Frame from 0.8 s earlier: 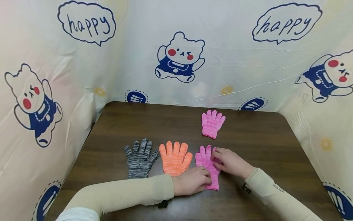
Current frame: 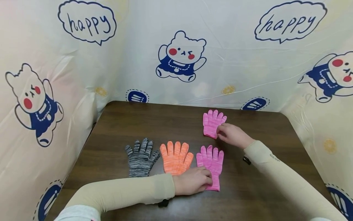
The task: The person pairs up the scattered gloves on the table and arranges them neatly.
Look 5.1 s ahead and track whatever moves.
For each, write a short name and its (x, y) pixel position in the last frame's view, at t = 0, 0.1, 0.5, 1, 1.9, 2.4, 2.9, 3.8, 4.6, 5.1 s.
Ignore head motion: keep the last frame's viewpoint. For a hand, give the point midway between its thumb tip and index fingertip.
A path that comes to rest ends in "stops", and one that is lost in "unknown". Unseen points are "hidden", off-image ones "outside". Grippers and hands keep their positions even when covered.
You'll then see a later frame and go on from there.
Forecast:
pink knit glove: (212, 124) (212, 124) (212, 124) (211, 124) (213, 124) (217, 127) (222, 132) (238, 148) (239, 167) (239, 171)
right hand: (213, 136) (212, 133) (210, 126) (208, 125) (210, 125) (214, 126) (220, 129) (236, 145) (237, 168) (237, 171)

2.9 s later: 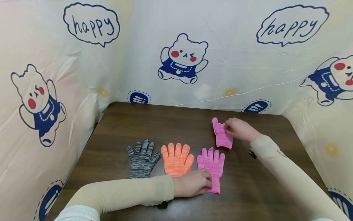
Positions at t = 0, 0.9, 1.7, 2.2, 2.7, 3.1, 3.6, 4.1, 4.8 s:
pink knit glove: (223, 134) (239, 150) (240, 170) stops
left hand: (204, 192) (204, 191) (204, 191) (204, 191) (205, 191) (209, 189) (220, 194) (228, 193) (232, 195)
right hand: (221, 131) (237, 147) (238, 170) (238, 173) (234, 172) (235, 169) (239, 156) (236, 154) (235, 153)

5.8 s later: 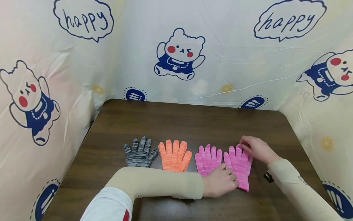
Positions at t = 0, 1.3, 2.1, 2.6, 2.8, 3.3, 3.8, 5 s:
pink knit glove: (238, 166) (222, 164) (211, 164) stops
left hand: (228, 187) (212, 189) (202, 190) (203, 192) (205, 189) stops
right hand: (235, 147) (218, 144) (205, 145) (204, 147) (204, 147) (210, 147) (211, 149) (214, 152)

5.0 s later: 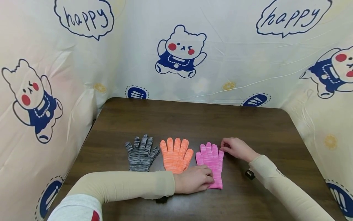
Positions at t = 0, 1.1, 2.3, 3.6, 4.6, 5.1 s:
right hand: (216, 150) (208, 146) (199, 145) (194, 154) (205, 143) (213, 148)

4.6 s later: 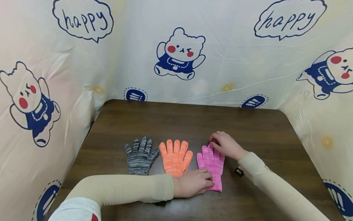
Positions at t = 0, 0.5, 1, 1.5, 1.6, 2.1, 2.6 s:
right hand: (205, 144) (212, 149) (215, 151) (217, 153) (215, 156) (212, 170) unknown

